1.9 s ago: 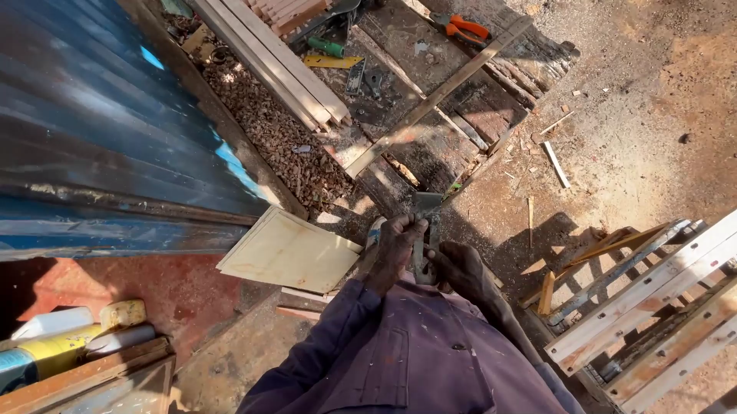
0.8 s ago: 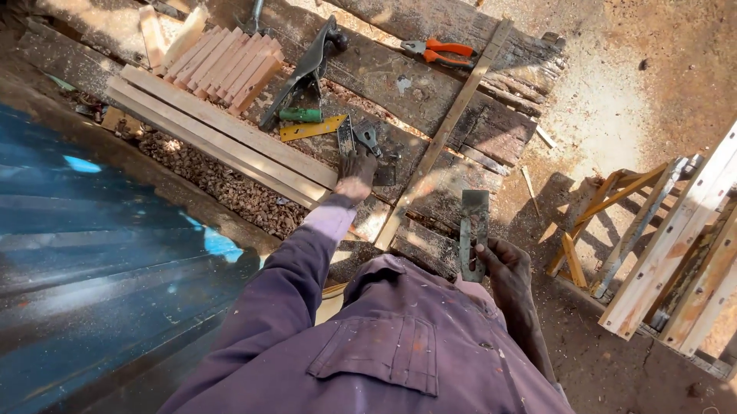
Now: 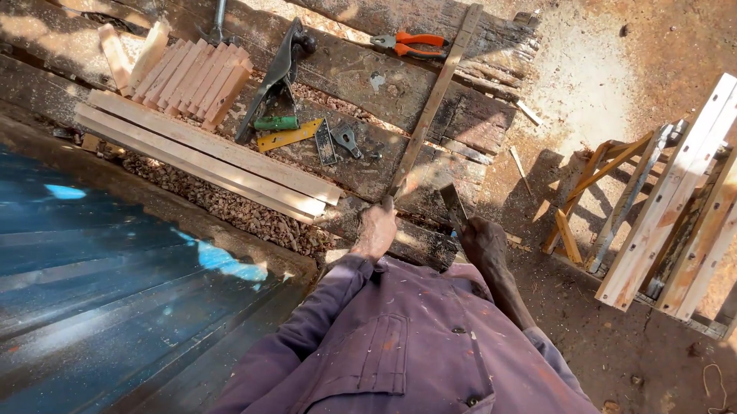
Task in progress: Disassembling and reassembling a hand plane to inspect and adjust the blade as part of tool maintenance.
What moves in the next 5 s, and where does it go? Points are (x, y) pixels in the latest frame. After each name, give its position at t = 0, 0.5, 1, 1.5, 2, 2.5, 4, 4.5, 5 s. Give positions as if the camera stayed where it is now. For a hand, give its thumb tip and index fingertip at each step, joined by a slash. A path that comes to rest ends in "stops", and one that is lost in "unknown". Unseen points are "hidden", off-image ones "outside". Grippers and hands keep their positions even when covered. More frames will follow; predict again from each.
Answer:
slotted steel plane blade: (456, 209) (432, 232) (430, 235) (431, 245) (436, 254) (433, 259) (439, 252) (443, 259) (434, 262)
steel chip breaker plate: (390, 198) (430, 213) (442, 220) (447, 226) (443, 235) (434, 249) (438, 248) (442, 255) (434, 259)
left hand: (398, 213)/(388, 207) (420, 240)/(411, 236) (415, 236)/(412, 230) (433, 228)/(416, 244) (443, 230)/(438, 231) (431, 250)/(453, 215) (425, 234)/(423, 237) (431, 228)/(430, 236) (423, 259)/(433, 240)
right hand: (462, 226)/(462, 228) (446, 237)/(443, 246) (438, 244)/(440, 253) (449, 236)/(451, 252) (436, 239)/(433, 252) (434, 245)/(425, 253) (449, 252)/(460, 266) (448, 260)/(462, 277) (444, 265)/(455, 284)

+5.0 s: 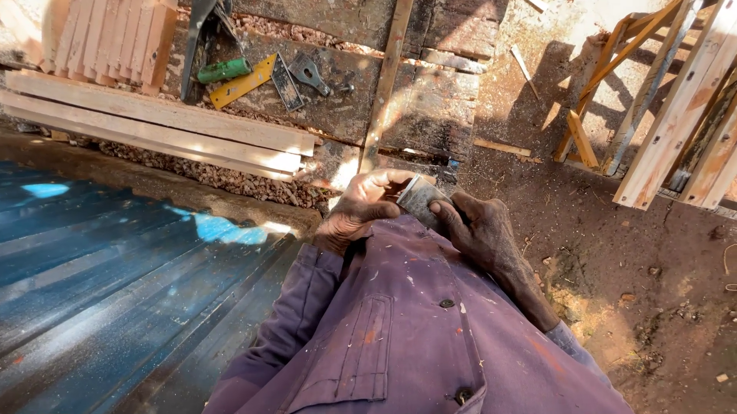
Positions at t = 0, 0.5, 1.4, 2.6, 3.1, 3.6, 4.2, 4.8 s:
slotted steel plane blade: (425, 204) (408, 215) (427, 227) (442, 222) (440, 221) (438, 226) stops
steel chip breaker plate: (423, 201) (407, 214) (424, 226) (439, 220) stops
left hand: (408, 205)/(420, 178) (399, 237)/(409, 183) (414, 248)/(425, 202) (427, 239)/(439, 193) (428, 236)/(440, 192) (429, 242)/(441, 197) stops
right hand: (437, 204)/(453, 223) (427, 213)/(440, 231) (428, 251)/(432, 206) (443, 244)/(448, 203) (441, 243)/(449, 204) (439, 246)/(449, 207) (447, 225)/(455, 238) (443, 222)/(456, 238)

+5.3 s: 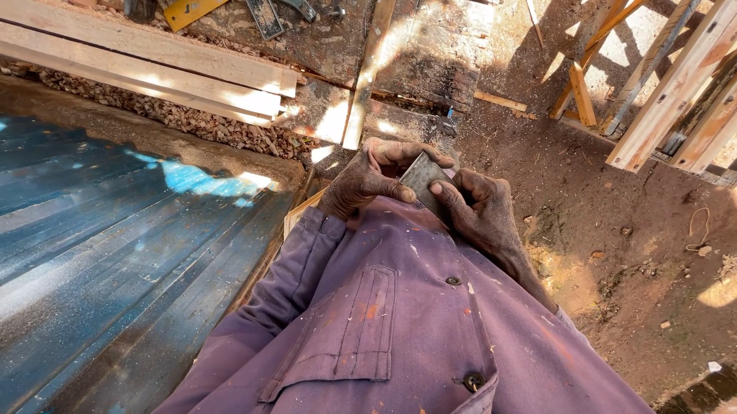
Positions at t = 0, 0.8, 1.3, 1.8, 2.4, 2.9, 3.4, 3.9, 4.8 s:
slotted steel plane blade: (427, 184) (426, 162) (431, 178) (479, 221) (550, 182) (533, 120) (549, 131) (534, 135) (531, 136)
steel chip breaker plate: (426, 182) (425, 159) (431, 177) (475, 219) (544, 176) (531, 115) (548, 126) (533, 132) (529, 134)
left hand: (421, 199)/(440, 155) (433, 175)/(442, 141) (444, 178)/(431, 159) (455, 193)/(459, 190) (559, 162)/(582, 134) (548, 115)/(513, 99) (569, 119)/(541, 138) (526, 123)/(515, 128) (527, 122)/(505, 138)
right hand: (436, 185)/(451, 201) (439, 167)/(451, 179) (435, 179)/(461, 190) (470, 196)/(442, 220) (533, 164)/(530, 188) (548, 105)/(536, 125) (556, 118)/(548, 133) (594, 103)/(571, 122) (548, 125)/(534, 120)

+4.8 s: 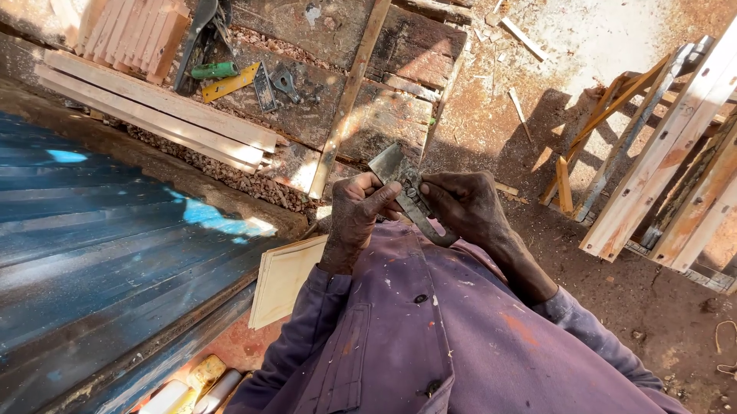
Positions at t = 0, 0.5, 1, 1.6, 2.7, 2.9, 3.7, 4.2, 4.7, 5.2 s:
slotted steel plane blade: (412, 193) (412, 192) (400, 175) (384, 167) (348, 154) (347, 153) (337, 147) (344, 160) stops
steel chip breaker plate: (411, 191) (410, 188) (400, 175) (384, 167) (348, 154) (347, 153) (337, 147) (344, 160) stops
left hand: (403, 181)/(396, 193) (403, 180)/(395, 193) (405, 176)/(400, 191) (387, 170)/(381, 184) (343, 157)/(345, 161) (340, 157)/(338, 161) (333, 152)/(327, 169) (350, 176)/(342, 178) (334, 162)/(337, 169) (333, 157)/(335, 163)
right hand: (425, 186)/(415, 181) (425, 184)/(420, 172) (413, 197)/(429, 193) (401, 176)/(405, 194) (349, 172)/(359, 145) (346, 166)/(359, 154) (353, 155)/(356, 154) (348, 168)/(352, 154) (350, 189)/(360, 152) (348, 197)/(361, 166)

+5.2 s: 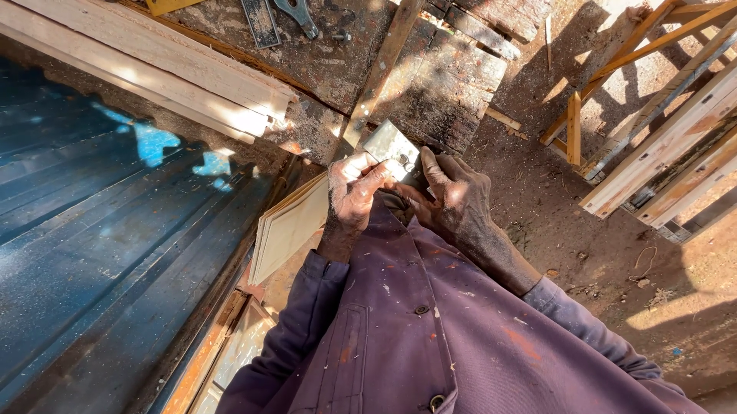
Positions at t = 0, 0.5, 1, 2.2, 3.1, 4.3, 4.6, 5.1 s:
slotted steel plane blade: (401, 159) (401, 158) (401, 157) (394, 151) (402, 146) (402, 127) (413, 139) (508, 215)
steel chip breaker plate: (401, 159) (401, 158) (401, 157) (394, 151) (402, 146) (402, 127) (413, 139) (505, 205)
left hand: (392, 161)/(392, 166) (396, 161)/(395, 163) (397, 161)/(396, 163) (398, 166)/(384, 189) (405, 155)/(392, 176) (412, 143)/(420, 139) (422, 145)/(414, 162) (488, 180)/(464, 152)
right hand: (398, 200)/(416, 161) (403, 198)/(422, 170) (409, 196)/(425, 179) (410, 167)/(421, 181) (417, 175)/(410, 160) (415, 144)/(446, 156) (410, 180)/(425, 125) (524, 188)/(471, 199)

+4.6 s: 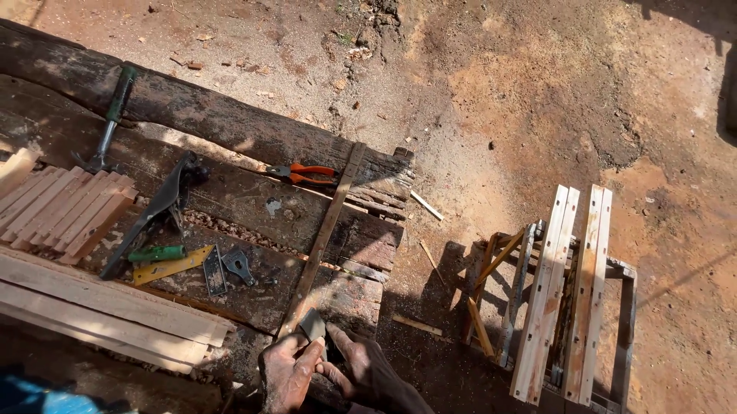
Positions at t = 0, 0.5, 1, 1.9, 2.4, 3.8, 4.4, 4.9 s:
slotted steel plane blade: (317, 335) (380, 371) (381, 369) (342, 413) outside outside outside outside
steel chip breaker plate: (317, 335) (375, 363) (378, 365) (339, 412) outside outside outside outside
left hand: (322, 338)/(322, 354) (352, 343)/(338, 330) (358, 366)/(350, 349) outside/(330, 383) outside/(329, 383) outside/(314, 388) outside/(340, 406) outside
right hand: (316, 365)/(324, 324) (385, 350)/(359, 368) (386, 357)/(380, 378) outside/(329, 381) outside/(321, 393) outside/(339, 394) outside/(357, 407) outside/(361, 408)

